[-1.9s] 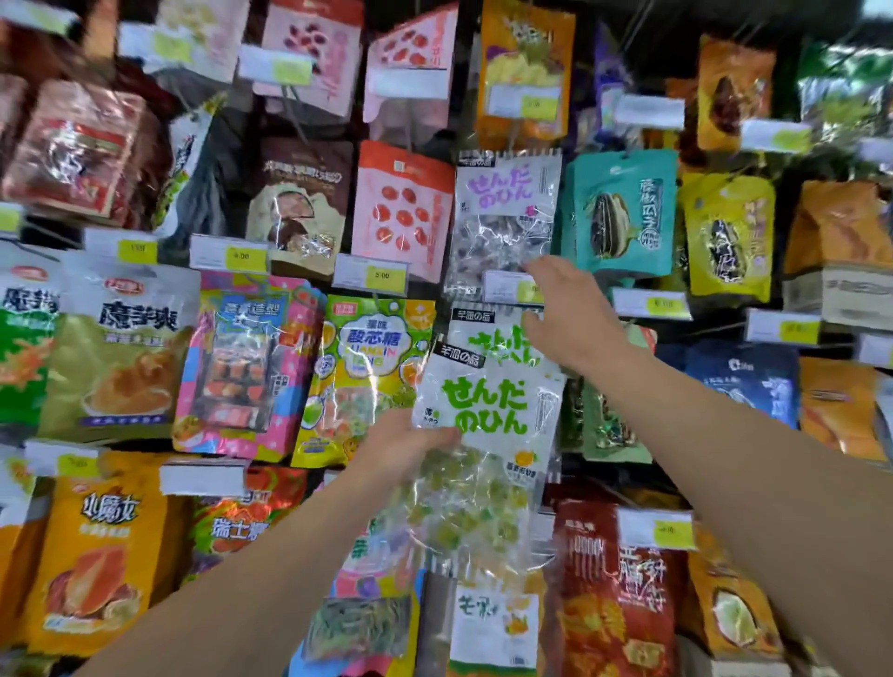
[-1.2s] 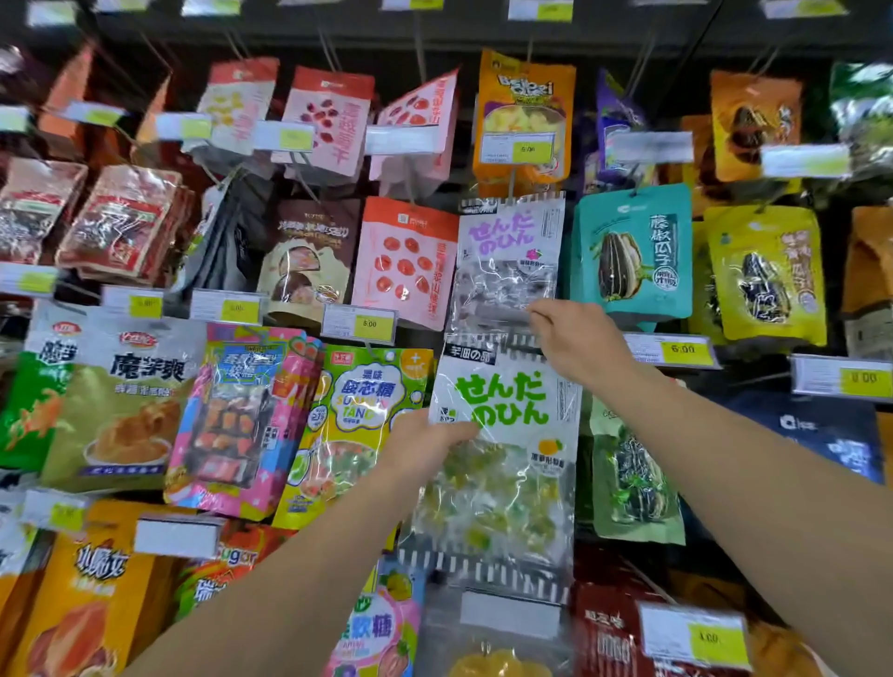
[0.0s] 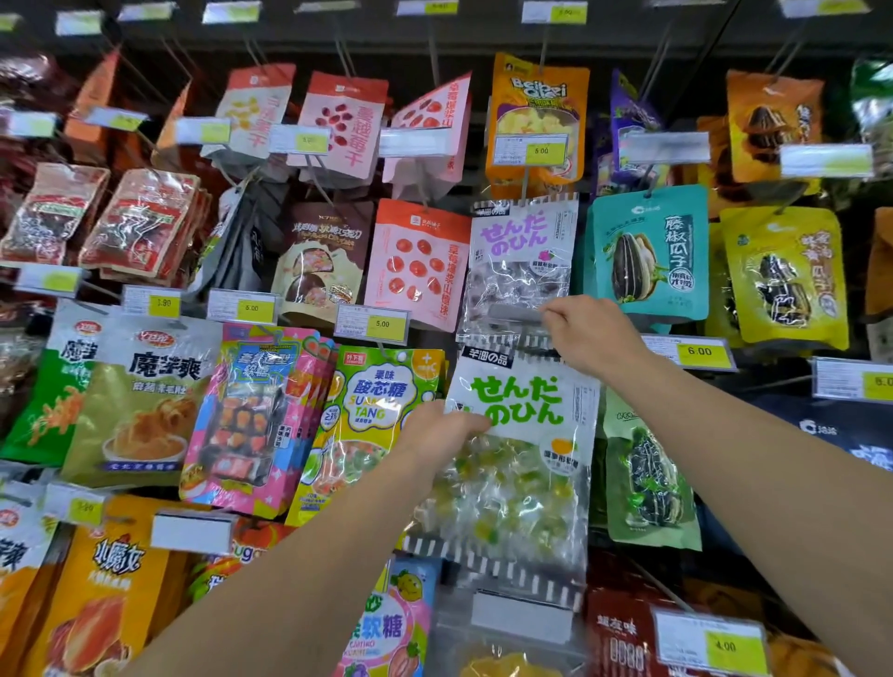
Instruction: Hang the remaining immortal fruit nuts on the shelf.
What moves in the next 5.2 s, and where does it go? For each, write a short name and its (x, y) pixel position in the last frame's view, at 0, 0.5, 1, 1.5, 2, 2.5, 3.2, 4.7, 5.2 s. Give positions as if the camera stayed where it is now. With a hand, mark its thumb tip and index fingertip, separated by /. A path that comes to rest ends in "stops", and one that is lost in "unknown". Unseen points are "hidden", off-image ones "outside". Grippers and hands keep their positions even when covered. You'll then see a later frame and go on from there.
white and green candy bag: (508, 468) (519, 455) (509, 454) (498, 453) (465, 434) (454, 436) stops
white and yellow price tag: (516, 313) (514, 313) (526, 334) (520, 331) stops
left hand: (489, 420)/(478, 416) (492, 410)/(465, 414) (494, 422)/(470, 438) (476, 447)/(470, 395) (454, 482)/(451, 429) outside outside unknown
right hand: (549, 309)/(545, 334) (548, 313)/(536, 329) (537, 391)/(538, 344) (515, 498)/(514, 424) (485, 546)/(505, 459) outside unknown

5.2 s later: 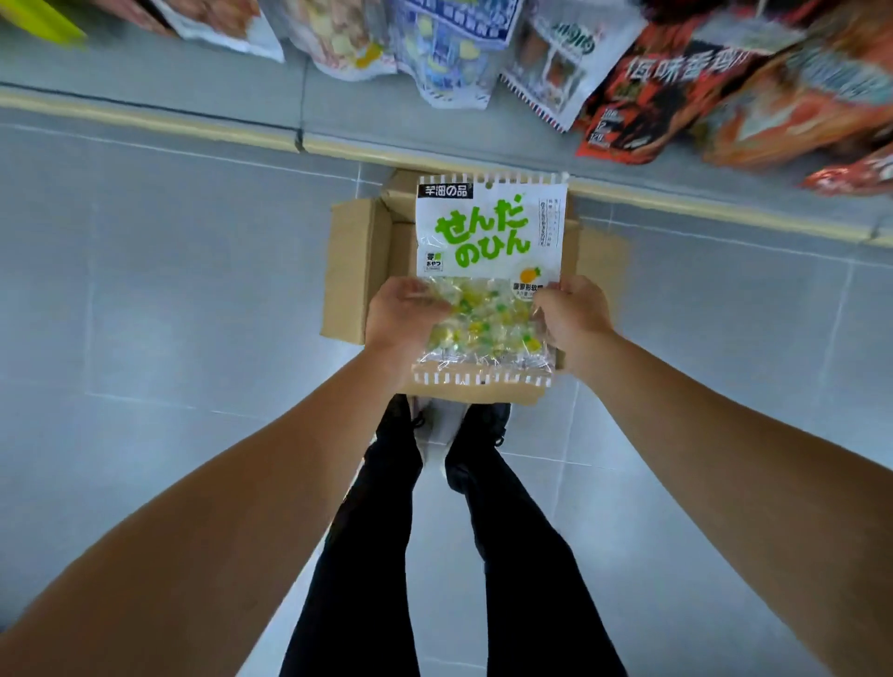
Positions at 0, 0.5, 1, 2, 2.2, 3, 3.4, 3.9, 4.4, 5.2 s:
right hand: (539, 302)/(535, 298) outside unknown

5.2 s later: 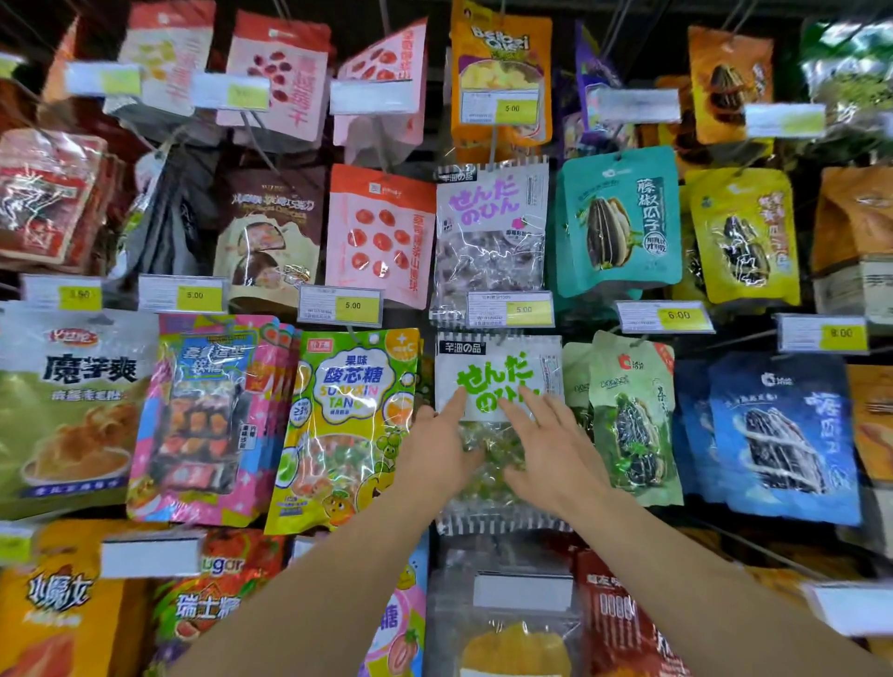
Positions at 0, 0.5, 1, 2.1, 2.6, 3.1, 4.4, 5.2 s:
white and green candy bag: (500, 433) (496, 429) (504, 413) stops
left hand: (484, 443)/(460, 379) (459, 473)/(435, 424) outside/(291, 668) unknown
right hand: (501, 461)/(502, 389) (489, 503)/(494, 426) outside unknown

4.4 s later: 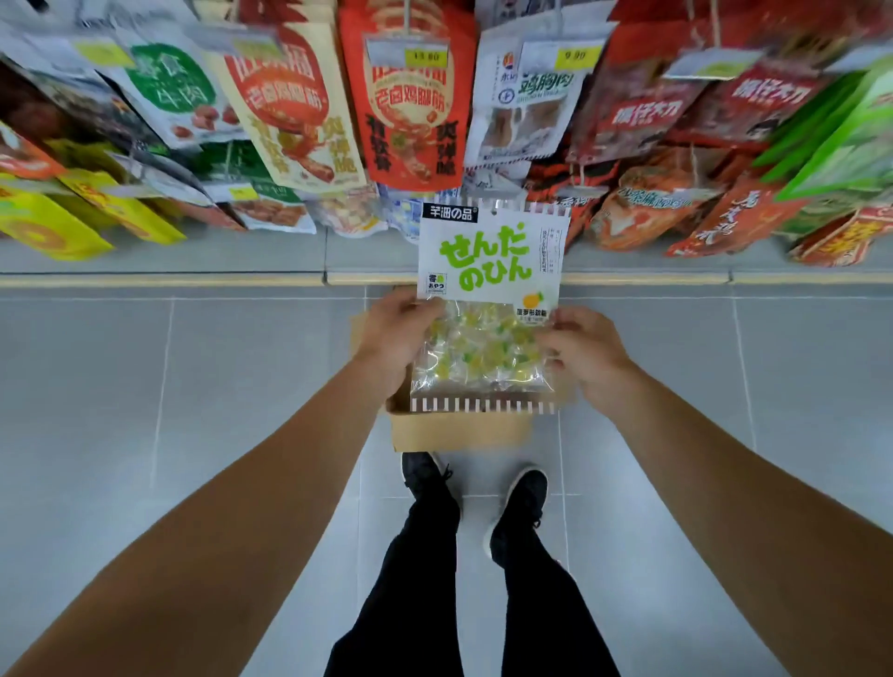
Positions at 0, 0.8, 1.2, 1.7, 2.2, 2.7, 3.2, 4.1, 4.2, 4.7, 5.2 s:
white and green candy bag: (488, 307) outside hidden hidden hidden hidden hidden hidden hidden hidden hidden
right hand: (531, 339)/(537, 327) outside unknown

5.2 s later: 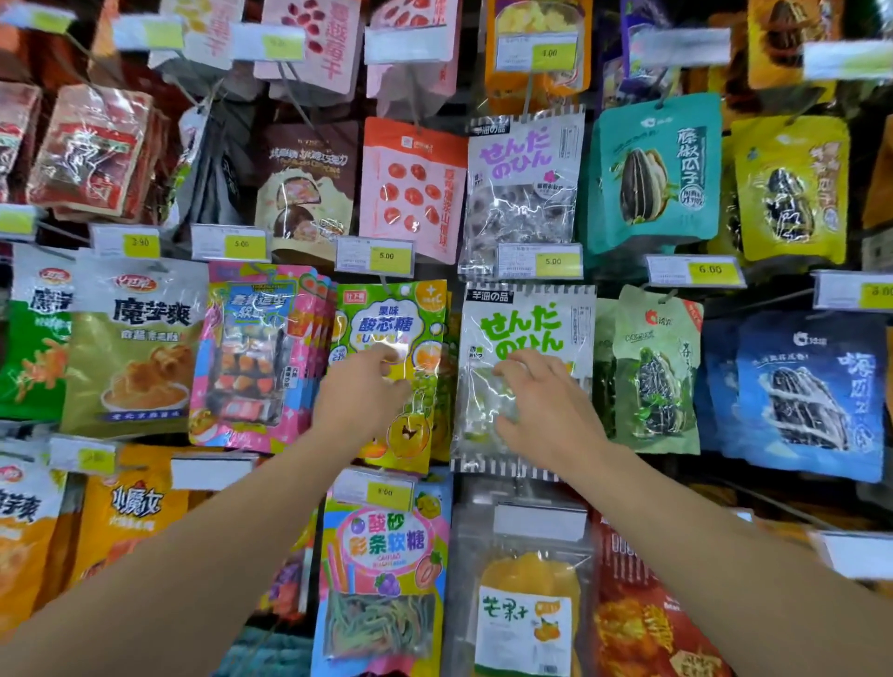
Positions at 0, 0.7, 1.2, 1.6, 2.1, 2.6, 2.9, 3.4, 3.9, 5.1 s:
white and green candy bag: (525, 380) (545, 388) stops
olive and white konjac snack bag: (133, 345) (133, 345) (133, 345) (133, 345) (133, 345) (133, 345) (133, 345) (133, 345) (130, 345) (111, 345)
left hand: (405, 378)/(395, 354) (343, 401)/(326, 377) (341, 394)/(317, 365) (341, 394)/(315, 365) (352, 407)/(351, 345) (340, 404)/(341, 347) (263, 385)/(256, 342) (219, 413)/(216, 354) (131, 371)/(124, 339) (60, 311)/(61, 305)
right hand: (497, 413)/(494, 364) (394, 426)/(416, 359) (396, 434)/(408, 355) (395, 436)/(399, 355) (353, 433)/(381, 351) (358, 433)/(385, 359) (336, 419)/(361, 361) (247, 422)/(267, 361) (203, 406)/(225, 357) (201, 391)/(219, 337)

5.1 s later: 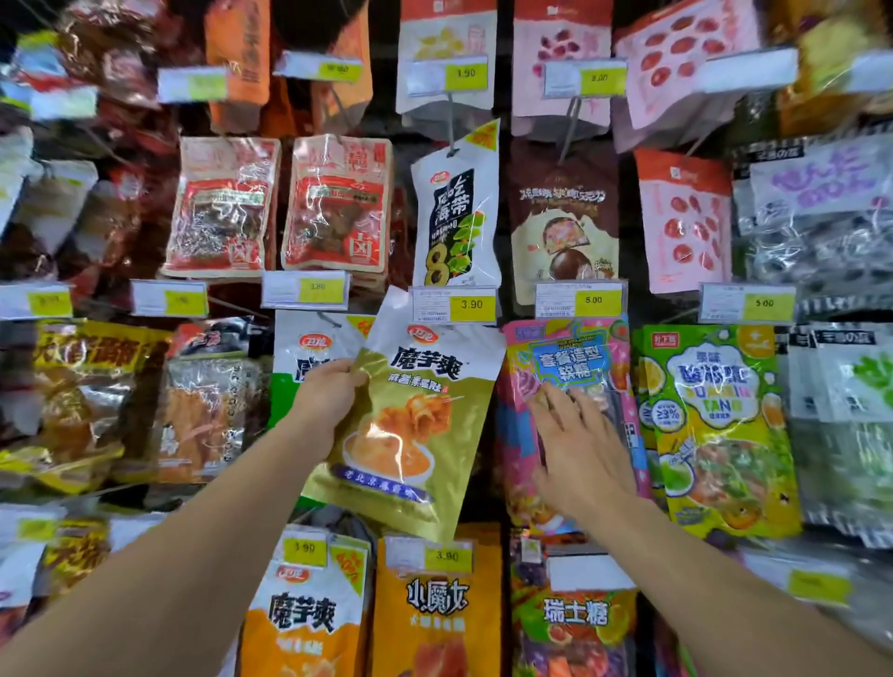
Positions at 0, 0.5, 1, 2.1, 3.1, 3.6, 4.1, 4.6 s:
olive and white konjac snack bag: (410, 413) (411, 416) (425, 422) (454, 422) (450, 412) stops
left hand: (364, 380)/(375, 375) (365, 374)/(375, 374) (371, 384)/(385, 388) (415, 470)/(412, 460) (426, 490)/(408, 445) outside/(615, 629) (708, 674)/(668, 644) (694, 629)/(677, 639)
right hand: (535, 462)/(532, 397) (527, 421)/(518, 354) (539, 429)/(528, 367) (504, 498)/(492, 432) (552, 529)/(549, 457) outside/(784, 642) outside/(836, 668) outside/(800, 626)

